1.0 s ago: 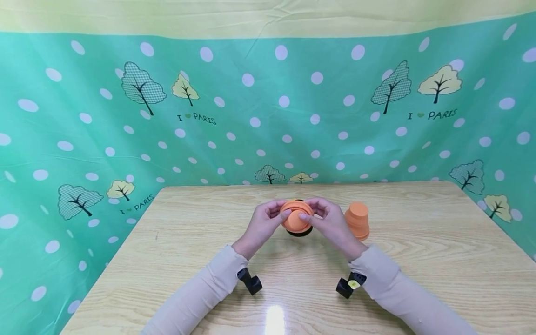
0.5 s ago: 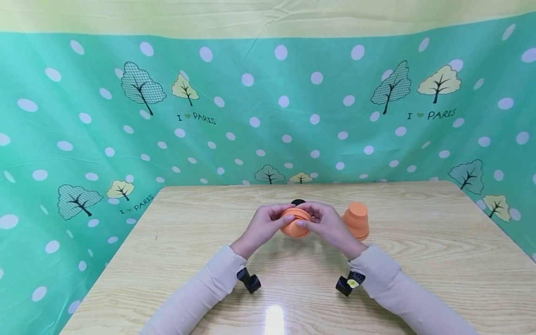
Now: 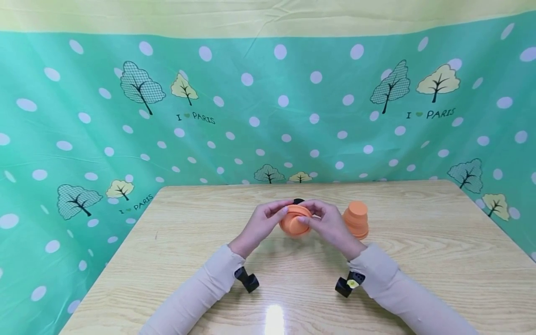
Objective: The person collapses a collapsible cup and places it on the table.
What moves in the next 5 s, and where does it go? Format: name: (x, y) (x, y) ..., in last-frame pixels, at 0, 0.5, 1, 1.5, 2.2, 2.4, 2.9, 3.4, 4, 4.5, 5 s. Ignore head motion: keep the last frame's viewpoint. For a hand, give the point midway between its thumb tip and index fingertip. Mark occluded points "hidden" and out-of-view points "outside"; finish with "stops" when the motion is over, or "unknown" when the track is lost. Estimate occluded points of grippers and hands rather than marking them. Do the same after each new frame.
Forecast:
orange collapsible cup: (296, 221) (297, 213) (297, 214) (296, 215) (298, 209) (299, 210) (298, 212) (297, 211) (299, 215) stops
right hand: (295, 213) (299, 205) (299, 205) (298, 207) (303, 202) (303, 203) (303, 205) (301, 205) (301, 210) (298, 215) (299, 210)

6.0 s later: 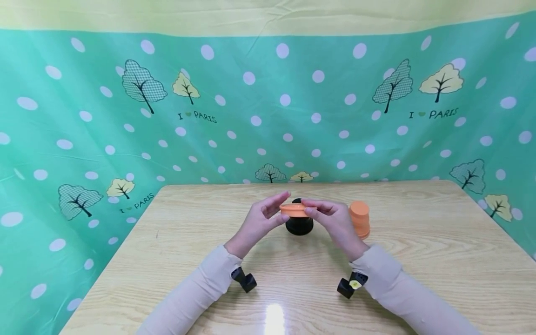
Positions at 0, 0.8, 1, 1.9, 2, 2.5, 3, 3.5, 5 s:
orange collapsible cup: (297, 210) (294, 216) (292, 215) (267, 214) (265, 214) (258, 217) (258, 217) stops
left hand: (287, 204) (288, 213) (285, 212) (262, 211) (259, 211) (252, 214) (253, 215) (254, 218) (259, 205)

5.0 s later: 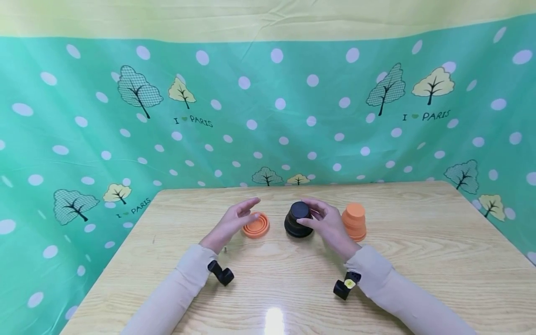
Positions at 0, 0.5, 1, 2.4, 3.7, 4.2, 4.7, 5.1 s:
left hand: (256, 208) (271, 202) (283, 206) (281, 210) (285, 208) (287, 209) stops

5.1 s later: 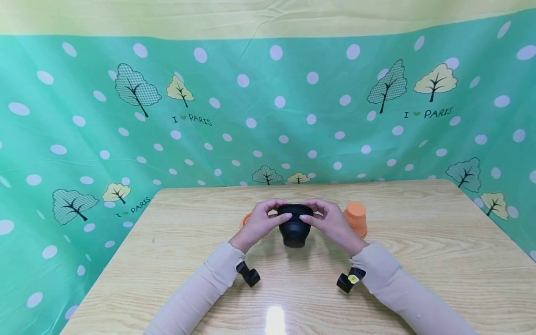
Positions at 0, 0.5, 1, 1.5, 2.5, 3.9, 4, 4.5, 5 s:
black collapsible cup: (295, 224) (295, 222) (303, 212) (302, 212) (298, 218) (302, 216) (302, 216) (300, 215) (298, 223)
right hand: (297, 212) (298, 210) (306, 201) (307, 201) (301, 206) (305, 205) (305, 205) (305, 205) (298, 212)

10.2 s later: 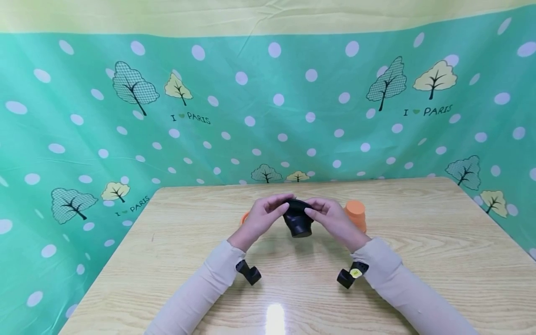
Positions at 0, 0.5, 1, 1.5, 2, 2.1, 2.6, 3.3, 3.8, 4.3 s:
left hand: (287, 201) (288, 200) (290, 203) (289, 205) (290, 207) (290, 207) (293, 210) stops

